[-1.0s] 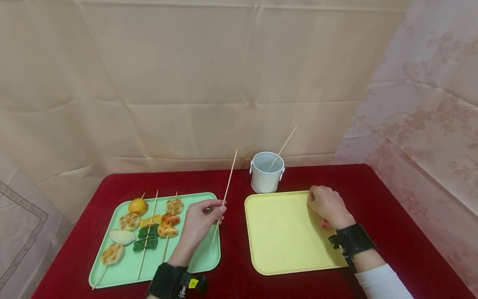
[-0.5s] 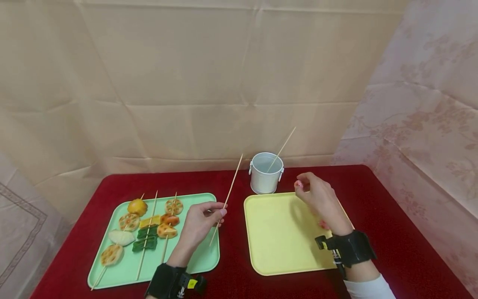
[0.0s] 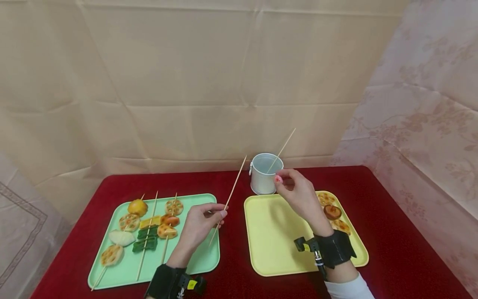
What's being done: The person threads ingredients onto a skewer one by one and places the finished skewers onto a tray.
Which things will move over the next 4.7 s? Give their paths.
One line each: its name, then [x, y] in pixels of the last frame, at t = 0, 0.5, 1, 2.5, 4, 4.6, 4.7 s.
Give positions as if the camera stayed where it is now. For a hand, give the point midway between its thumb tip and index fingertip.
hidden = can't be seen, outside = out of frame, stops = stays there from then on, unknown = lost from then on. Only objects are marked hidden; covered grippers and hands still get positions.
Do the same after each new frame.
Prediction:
wooden skewer: [228, 201] [238, 200] [245, 203] [245, 205] [242, 202] [237, 200] [238, 200]
pink meatball: [279, 179] [273, 180] [275, 177] [256, 190] [237, 208] [233, 206] [233, 206]
left hand: [228, 211] [230, 215] [229, 220] [236, 221] [236, 217] stops
right hand: [276, 179] [275, 175] [277, 174] [257, 188] [241, 202] [257, 194] [265, 192]

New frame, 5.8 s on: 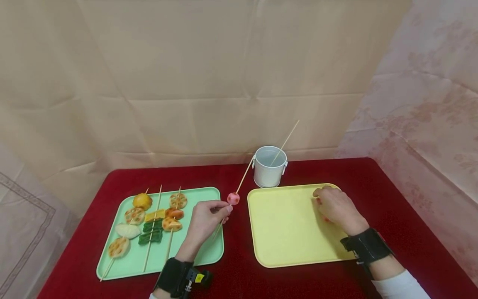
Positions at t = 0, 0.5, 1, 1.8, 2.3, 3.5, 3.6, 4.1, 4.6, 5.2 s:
wooden skewer: [237, 194] [236, 193] [236, 192] [238, 194] [240, 197] [250, 203] [250, 203] [249, 202] stops
pink meatball: [233, 199] [232, 198] [232, 197] [235, 200] [235, 203] [240, 210] stops
pink meatball: [319, 200] [317, 198] [291, 182] [273, 178] [272, 177] [281, 171] [280, 171] [275, 174] [264, 181] [251, 190]
left hand: [233, 208] [231, 207] [232, 207] [233, 209] [234, 211] [237, 218] stops
right hand: [319, 202] [316, 197] [289, 182] [271, 179] [270, 175] [282, 167] [282, 168] [276, 172] [266, 180] [253, 191]

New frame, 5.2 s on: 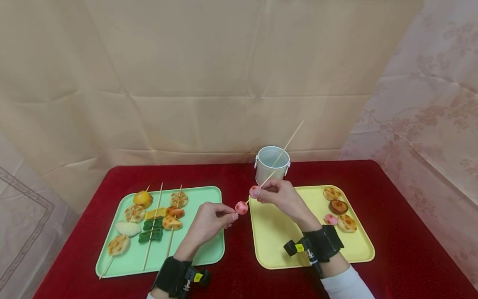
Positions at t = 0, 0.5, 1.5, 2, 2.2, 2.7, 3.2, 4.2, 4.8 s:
wooden skewer: [249, 200] [248, 200] [244, 197] [242, 197] stops
pink meatball: [241, 208] [241, 208] [237, 206] [235, 205] stops
pink meatball: [255, 192] [250, 197] [245, 195] [243, 195] stops
pink meatball: [331, 219] [331, 219] [331, 219] [331, 219] [331, 219] [330, 218] [329, 217] [308, 197] [278, 183]
right hand: [255, 192] [251, 198] [276, 185] [304, 197] [312, 202] [324, 214] [329, 219] [302, 198] [274, 185]

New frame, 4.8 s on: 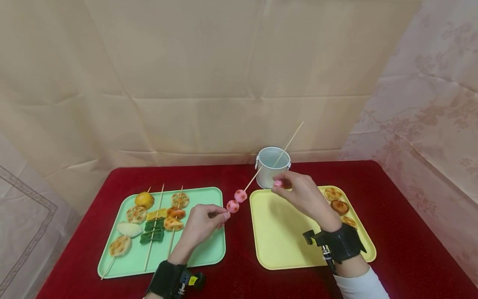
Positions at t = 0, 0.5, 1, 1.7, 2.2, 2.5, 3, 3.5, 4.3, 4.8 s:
pink meatball: [279, 184] [276, 179] [274, 179] [278, 173] [278, 173] [277, 174] [273, 178] [264, 183] [255, 191] [254, 192]
right hand: [274, 186] [271, 180] [272, 179] [279, 172] [279, 171] [278, 173] [272, 176] [264, 182] [254, 191] [253, 192]

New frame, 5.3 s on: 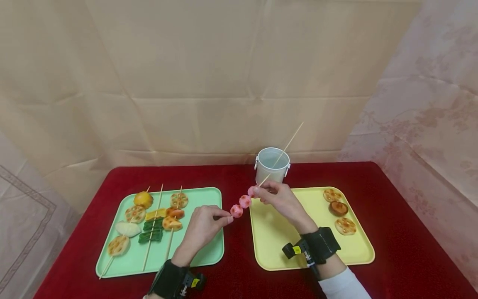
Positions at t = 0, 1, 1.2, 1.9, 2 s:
wooden skewer: [245, 202] [196, 221] [191, 226] stops
pink meatball: [237, 211] [197, 218] [193, 222] [191, 225] [192, 226]
pink meatball: [245, 201] [200, 206] [194, 211] stops
pink meatball: [253, 191] [202, 196] [196, 200] [193, 204] [194, 203]
left hand: [233, 219] [199, 228] [191, 235] [192, 228] [196, 221]

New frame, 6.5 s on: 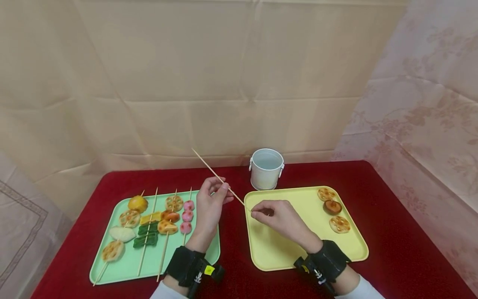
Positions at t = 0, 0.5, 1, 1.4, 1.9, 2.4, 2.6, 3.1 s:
wooden skewer: [223, 182] [231, 178] [230, 181] [228, 187] [226, 193] stops
left hand: [227, 182] [240, 193] [236, 200] [232, 206] [230, 210] stops
right hand: [252, 214] [248, 216] [280, 200] [320, 191] [326, 196] [327, 201] [327, 201] [325, 187]

